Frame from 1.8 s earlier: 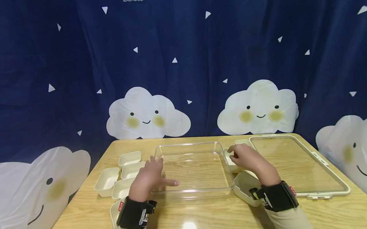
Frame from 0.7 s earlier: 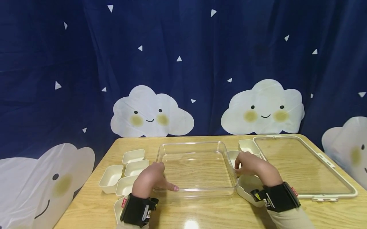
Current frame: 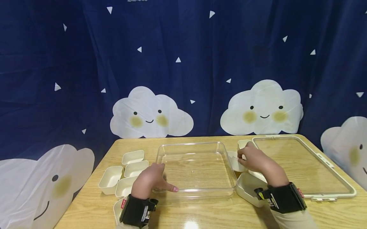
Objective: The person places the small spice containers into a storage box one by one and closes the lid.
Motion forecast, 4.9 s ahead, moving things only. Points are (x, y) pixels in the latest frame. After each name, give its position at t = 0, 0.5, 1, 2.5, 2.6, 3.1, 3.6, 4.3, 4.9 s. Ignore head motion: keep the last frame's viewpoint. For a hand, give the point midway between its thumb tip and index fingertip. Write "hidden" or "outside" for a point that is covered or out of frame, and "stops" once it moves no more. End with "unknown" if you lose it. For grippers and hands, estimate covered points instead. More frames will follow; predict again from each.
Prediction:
small cream plastic container: (237, 160) (240, 156) (237, 147) (228, 144) (227, 144) (215, 142) (195, 145) (183, 151) (182, 153)
clear plastic storage box: (195, 170) (195, 170) (195, 169) (203, 170) stops
left hand: (172, 179) (172, 177) (173, 177) (180, 175) (180, 175) (176, 178) (174, 185) stops
right hand: (240, 162) (245, 156) (245, 151) (236, 151) (235, 151) (224, 149) (204, 150) (192, 155) (193, 157)

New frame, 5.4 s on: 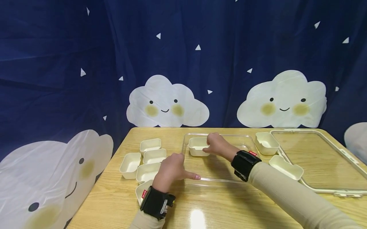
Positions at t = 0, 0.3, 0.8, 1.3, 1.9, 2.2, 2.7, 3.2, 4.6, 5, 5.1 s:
right hand: (209, 148) (210, 148) (208, 148) (207, 147) (207, 146) (207, 146) (207, 146) (206, 147) (247, 139) (270, 148) (270, 148)

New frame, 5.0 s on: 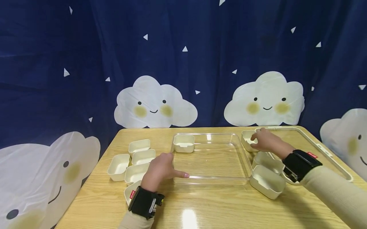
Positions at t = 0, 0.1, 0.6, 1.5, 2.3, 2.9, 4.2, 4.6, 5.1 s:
small cream plastic container: (250, 141) (250, 141) (249, 143) (251, 140) (241, 129) (225, 133) (210, 142) stops
right hand: (254, 144) (255, 145) (257, 150) (259, 144) (249, 135) (235, 139) (220, 145) stops

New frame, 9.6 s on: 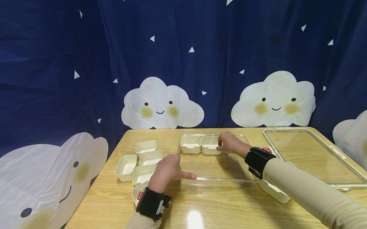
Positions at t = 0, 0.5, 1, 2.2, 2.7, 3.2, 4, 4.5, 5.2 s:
right hand: (220, 148) (220, 147) (231, 141) unknown

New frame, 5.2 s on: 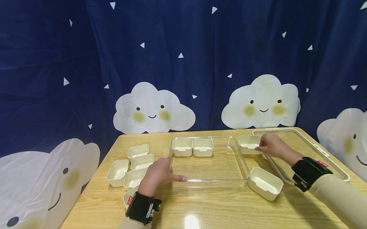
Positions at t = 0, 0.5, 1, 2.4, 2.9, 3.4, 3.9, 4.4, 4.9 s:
small cream plastic container: (250, 145) (248, 136) (240, 131) (223, 145) stops
right hand: (259, 149) (257, 141) (248, 136) (233, 147) stops

